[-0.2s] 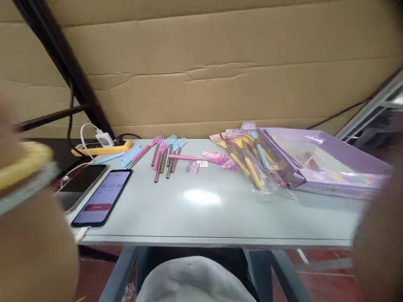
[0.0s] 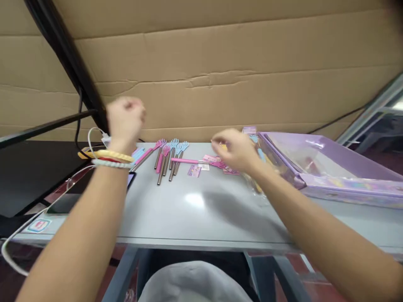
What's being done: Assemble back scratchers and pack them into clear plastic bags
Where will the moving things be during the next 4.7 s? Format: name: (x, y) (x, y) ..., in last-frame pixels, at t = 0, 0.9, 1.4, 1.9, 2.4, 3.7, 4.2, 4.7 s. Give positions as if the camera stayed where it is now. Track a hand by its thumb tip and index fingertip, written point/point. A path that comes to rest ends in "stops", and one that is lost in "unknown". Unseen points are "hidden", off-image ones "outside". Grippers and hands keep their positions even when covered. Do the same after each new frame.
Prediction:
pink telescopic back scratcher: (196, 161) (206, 156) (208, 160) (204, 159) (204, 137) (213, 136) (209, 137) (198, 137)
left hand: (151, 121)/(152, 121) (192, 159)/(189, 160) (190, 159)/(190, 159) (193, 158)/(189, 163) (160, 143)/(163, 141) (134, 135)/(118, 123) (120, 135)/(107, 134) (171, 132)/(159, 131)
right hand: (213, 153)/(211, 151) (222, 148)/(223, 144) (218, 160)/(219, 163) (218, 157)/(218, 154) (270, 129)/(275, 129) (323, 134)/(328, 132) (334, 134)/(329, 133) (245, 132)/(240, 147)

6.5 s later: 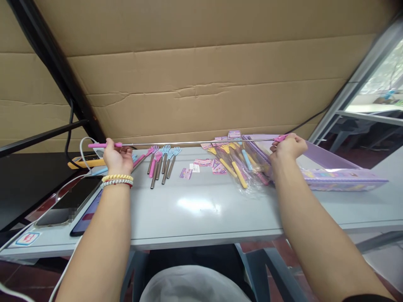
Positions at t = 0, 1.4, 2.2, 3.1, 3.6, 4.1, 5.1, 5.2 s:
pink telescopic back scratcher: (189, 143) (202, 140) (184, 148) (182, 149) (176, 139) (175, 142) (185, 144) (189, 146)
left hand: (111, 136)/(117, 144) (184, 150)/(163, 139) (179, 146)/(151, 138) (189, 150)/(184, 148) (123, 138)/(120, 144) (114, 141)/(93, 131) (132, 148)/(116, 145) (156, 149)/(141, 145)
right hand: (286, 140)/(287, 137) (241, 132)/(234, 140) (208, 148)/(199, 162) (208, 146)/(202, 157) (266, 125)/(254, 136) (274, 136)/(272, 139) (246, 134)/(246, 136) (230, 139)/(234, 139)

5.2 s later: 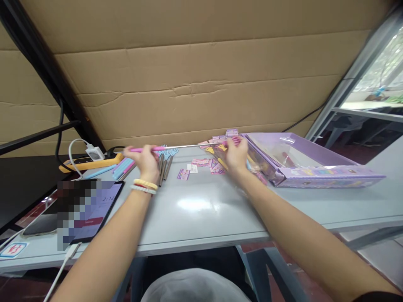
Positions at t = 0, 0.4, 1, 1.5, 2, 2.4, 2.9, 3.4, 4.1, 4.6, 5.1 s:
pink telescopic back scratcher: (186, 146) (188, 150) (201, 154) (207, 156) (209, 152) (207, 155) (220, 155) (185, 192) stops
left hand: (152, 150)/(136, 147) (187, 160)/(176, 150) (184, 164)/(186, 165) (182, 166)/(183, 160) (189, 166)/(189, 162) (184, 163)/(184, 166) (172, 149)/(173, 153) (206, 185)/(205, 169) (192, 170)/(191, 163) (173, 159)/(173, 158) (174, 159)/(174, 156)
right hand: (228, 138)/(232, 138) (211, 145)/(214, 146) (217, 143)/(222, 148) (208, 149)/(203, 154) (205, 151)/(202, 152) (203, 156)/(199, 153) (212, 149)/(216, 154) (199, 160)/(200, 161) (234, 135)/(232, 137) unknown

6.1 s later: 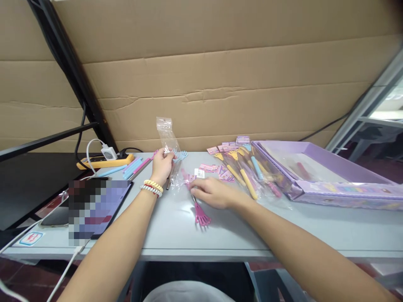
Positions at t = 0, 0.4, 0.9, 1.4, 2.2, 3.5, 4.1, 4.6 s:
pink telescopic back scratcher: (195, 200) (199, 191) (216, 154) (218, 177) (208, 169) stops
clear plastic bag: (171, 153) (168, 158) (172, 160) (175, 157) (172, 148) (177, 152) (182, 155) (184, 155)
left hand: (175, 153)/(173, 151) (168, 151)/(165, 148) (162, 150)/(158, 148) (164, 148)/(161, 149) (185, 151)/(183, 159) (196, 163)/(197, 166) (205, 170)/(202, 175) (200, 166)/(199, 170)
right hand: (193, 190)/(191, 192) (196, 190)/(190, 192) (212, 160)/(212, 166) (201, 170)/(203, 168) (203, 172)/(211, 181) (202, 172)/(205, 172) (201, 173)/(202, 165) (206, 175)/(204, 174)

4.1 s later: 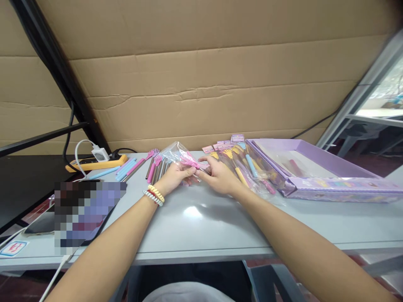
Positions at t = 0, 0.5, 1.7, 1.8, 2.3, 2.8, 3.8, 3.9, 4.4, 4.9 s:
pink telescopic back scratcher: (203, 169) (202, 169) (181, 159) (180, 159) (178, 162) (180, 156) (179, 153) (180, 150) (179, 150) (189, 145)
clear plastic bag: (176, 155) (178, 155) (154, 145) (153, 146) (170, 153) (177, 153) (175, 145) (177, 142) (172, 138) (185, 136)
left hand: (199, 170)/(197, 174) (195, 165)/(194, 170) (188, 157)/(190, 160) (182, 153)/(183, 157) (186, 160)/(187, 166) (197, 170)/(194, 176) (198, 174)/(194, 178) (200, 175)/(195, 181) (203, 181)/(199, 178) (208, 176)/(205, 165)
right hand: (196, 172)/(197, 164) (201, 174)/(199, 173) (196, 173)/(197, 161) (197, 173)/(196, 162) (194, 191)/(200, 175) (193, 186)/(193, 168) (195, 181)/(194, 183) (195, 181)/(196, 183) (196, 177)/(203, 177) (199, 174)/(199, 162)

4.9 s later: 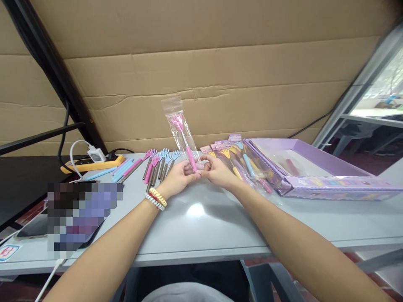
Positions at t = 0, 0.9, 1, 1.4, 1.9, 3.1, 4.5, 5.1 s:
pink telescopic back scratcher: (186, 145) (188, 144) (187, 144) (192, 149) (191, 150) (181, 152) (190, 156) (189, 152)
clear plastic bag: (183, 136) (192, 137) (191, 137) (199, 143) (199, 145) (187, 146) (197, 153) (194, 151)
purple printed label card: (182, 181) (182, 181) (186, 185) (190, 186) (193, 190) (211, 157) (235, 143) (233, 143)
left hand: (205, 176)/(202, 165) (176, 166)/(180, 162) (174, 167)/(178, 162) (173, 166)/(178, 162) (172, 167)/(177, 162) (168, 169)/(173, 164) (172, 165)/(173, 161) (171, 156)/(165, 152)
right hand: (197, 174)/(197, 162) (188, 192)/(188, 189) (190, 192)/(190, 187) (194, 194)/(192, 179) (198, 200)/(196, 184) (212, 163)/(210, 161) (232, 150)/(233, 144) (228, 150)/(228, 148)

